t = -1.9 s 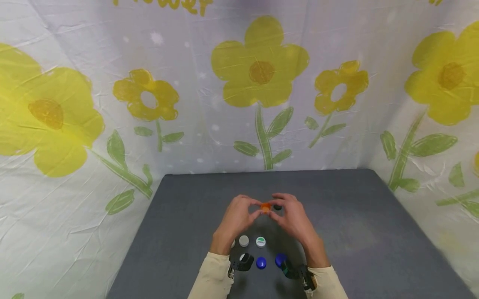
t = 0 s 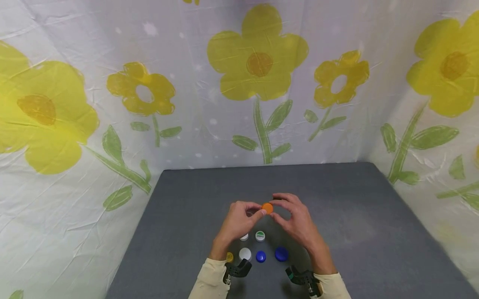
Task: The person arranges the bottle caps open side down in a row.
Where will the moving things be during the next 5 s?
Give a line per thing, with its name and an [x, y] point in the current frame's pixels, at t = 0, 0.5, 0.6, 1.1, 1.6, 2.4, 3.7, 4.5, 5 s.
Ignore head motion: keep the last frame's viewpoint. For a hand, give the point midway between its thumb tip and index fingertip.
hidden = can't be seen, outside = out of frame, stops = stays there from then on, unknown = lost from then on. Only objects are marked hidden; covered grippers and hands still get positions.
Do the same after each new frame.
orange bottle cap: [267, 208] [274, 209] [275, 211] [276, 226] [277, 234] stops
left hand: [261, 210] [268, 209] [269, 211] [270, 225] [270, 232] [267, 218] [269, 196] stops
right hand: [266, 209] [271, 210] [272, 213] [274, 225] [275, 233] [280, 219] [279, 197] [277, 200] [277, 196]

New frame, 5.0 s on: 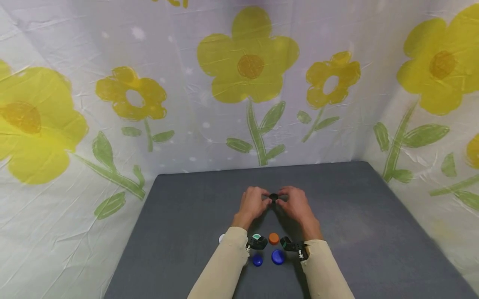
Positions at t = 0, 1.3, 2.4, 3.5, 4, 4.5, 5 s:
black bottle cap: [273, 198] [271, 199] [268, 216] [265, 208] [266, 210] [275, 208] [287, 218]
left hand: [267, 197] [263, 200] [260, 215] [259, 208] [258, 210] [269, 207] [280, 218]
right hand: [272, 198] [271, 201] [266, 216] [267, 209] [265, 211] [274, 210] [285, 219]

